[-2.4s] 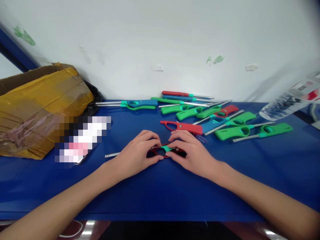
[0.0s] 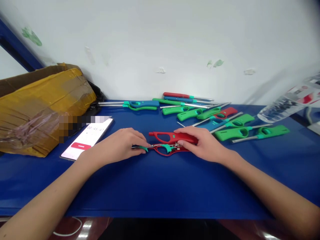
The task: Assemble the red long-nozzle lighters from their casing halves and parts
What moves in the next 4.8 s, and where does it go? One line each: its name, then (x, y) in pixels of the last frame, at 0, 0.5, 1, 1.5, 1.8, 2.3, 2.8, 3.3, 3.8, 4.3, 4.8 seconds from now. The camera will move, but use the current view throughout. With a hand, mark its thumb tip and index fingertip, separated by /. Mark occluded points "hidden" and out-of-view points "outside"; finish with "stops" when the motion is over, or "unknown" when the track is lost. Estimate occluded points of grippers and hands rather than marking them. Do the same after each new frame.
red lighter casing half: (174, 137) (172, 138) (172, 135) (183, 124) stops
left hand: (147, 151)/(153, 150) (149, 151)/(154, 152) (156, 151)/(158, 143) (158, 151)/(162, 146) (158, 151)/(160, 149) (158, 151)/(161, 147) (158, 150)/(164, 147) (159, 151)/(163, 148) stops
right hand: (180, 142)/(174, 133) (177, 142)/(171, 134) (177, 139)/(173, 131) (186, 127)/(183, 120) (184, 131)/(178, 128) (172, 150)/(169, 148) (172, 150)/(168, 148) (170, 152)/(168, 149) (169, 152)/(168, 148) (170, 151)/(169, 149) (173, 146)/(172, 142)

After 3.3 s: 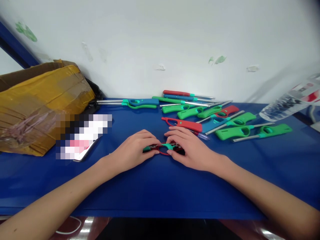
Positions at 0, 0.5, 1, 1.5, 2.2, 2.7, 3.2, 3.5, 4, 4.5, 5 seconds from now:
red lighter casing half: (183, 124) (183, 124) (183, 124) (183, 124) (185, 123) (176, 130) (176, 143) (176, 143) (178, 144) stops
left hand: (158, 150)/(162, 147) (158, 151)/(162, 147) (158, 150)/(162, 150) (158, 151)/(162, 148) (158, 150)/(163, 146) (154, 138)/(153, 135) (152, 140)/(157, 140) (151, 140)/(156, 141) (149, 151)/(154, 144) (152, 151)/(159, 143) (163, 152)/(165, 145)
right hand: (169, 151)/(167, 148) (169, 151)/(167, 147) (169, 150)/(169, 148) (173, 145)/(171, 141) (186, 127)/(181, 122) (185, 131)/(177, 126) (182, 145)/(173, 142) (183, 146)/(176, 141) (187, 148)/(178, 143) (186, 149)/(177, 146) (185, 148)/(176, 147)

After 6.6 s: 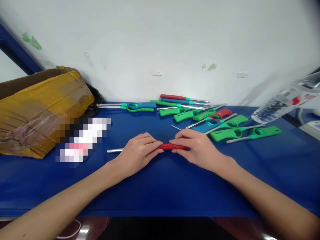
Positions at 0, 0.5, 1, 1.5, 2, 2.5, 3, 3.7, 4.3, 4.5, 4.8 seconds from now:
red long-nozzle lighter body with inner parts: (166, 147) (165, 143) (163, 139) (164, 139) (163, 139) (162, 141) (165, 145) (166, 139) (166, 133) stops
red lighter casing half: (174, 146) (172, 142) (173, 138) (174, 139) (173, 140) (176, 143) (180, 150) (177, 150) (175, 142) stops
left hand: (162, 150)/(164, 145) (161, 149)/(161, 138) (154, 142)/(155, 136) (159, 144)/(164, 134) (157, 144)/(158, 134) (151, 141)/(158, 134) (151, 138)/(161, 134) (160, 148)/(168, 145) (164, 143)/(164, 137) (174, 149)/(172, 140) (178, 151)/(173, 140)
right hand: (175, 148)/(171, 145) (174, 146)/(171, 141) (176, 144)/(173, 139) (173, 132)/(168, 135) (174, 144)/(167, 136) (180, 133)/(170, 133) (172, 141)/(167, 150) (167, 141)/(167, 145) (169, 135)/(167, 139) (167, 133)/(166, 139) (166, 134)/(163, 136)

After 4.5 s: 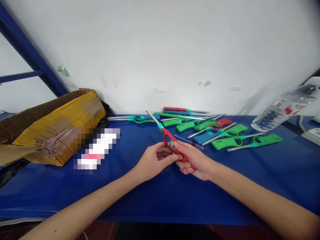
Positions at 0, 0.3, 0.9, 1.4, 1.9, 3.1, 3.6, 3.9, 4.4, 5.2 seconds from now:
red long-nozzle lighter body with inner parts: (170, 141) (169, 141) (170, 137) (172, 136) (171, 139) (170, 138) (170, 141) (171, 142) (170, 143) (169, 151)
left hand: (178, 156)/(176, 148) (181, 158)/(176, 148) (194, 175)/(174, 139) (189, 170)/(170, 131) (178, 146)/(175, 138) (172, 141)/(170, 136) (169, 137)/(172, 144) (169, 138)/(173, 146) (169, 137)/(172, 148) (162, 153)/(164, 149)
right hand: (171, 142)/(171, 148) (170, 143)/(167, 145) (171, 138)/(169, 144) (175, 134)/(177, 151) (176, 136)/(177, 154) (176, 138)/(175, 152) (172, 141)/(173, 151) (170, 143)/(175, 154) (172, 140)/(173, 154) (173, 151)/(170, 147)

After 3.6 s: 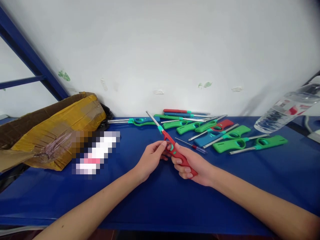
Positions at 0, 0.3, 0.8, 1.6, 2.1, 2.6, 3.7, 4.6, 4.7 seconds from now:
red long-nozzle lighter body with inner parts: (170, 145) (171, 146) (170, 146) (169, 154) (168, 153) (166, 153) (162, 149) stops
red lighter casing half: (179, 155) (179, 157) (179, 157) (177, 150) (177, 151) (172, 151) (166, 147) (176, 145) (175, 145)
left hand: (169, 141)/(172, 148) (169, 141)/(173, 149) (169, 141)/(172, 152) (162, 157)/(164, 152) (156, 153)/(158, 150) (158, 152)/(159, 151) (156, 148)/(156, 148) stops
right hand: (172, 144)/(173, 155) (170, 146)/(175, 158) (173, 143)/(173, 158) (174, 155)/(170, 150) (175, 157)/(168, 150) (168, 160)/(163, 148) (171, 152)/(168, 152) (173, 149)/(166, 145) (174, 149)/(167, 145)

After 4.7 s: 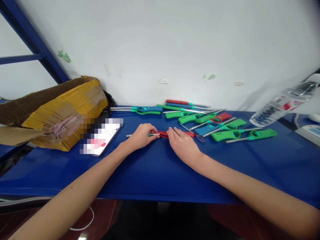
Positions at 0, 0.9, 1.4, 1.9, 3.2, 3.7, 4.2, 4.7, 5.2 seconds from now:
red long-nozzle lighter body with inner parts: (163, 136) (165, 136) (169, 137) (170, 142) stops
red lighter casing half: (176, 133) (177, 134) (175, 124) (181, 119) (165, 126) stops
left hand: (159, 136)/(157, 135) (160, 136)/(156, 136) (160, 137)/(156, 136) (159, 144)/(162, 135) (167, 148)/(165, 141) (165, 147)/(165, 142) (167, 145)/(166, 143) stops
right hand: (175, 136)/(168, 133) (176, 138)/(168, 134) (179, 127)/(177, 125) (187, 114)/(182, 113) (174, 144)/(172, 137) (173, 144)/(172, 139) (175, 142)/(173, 140) (175, 140)/(173, 139) (175, 139)/(172, 139)

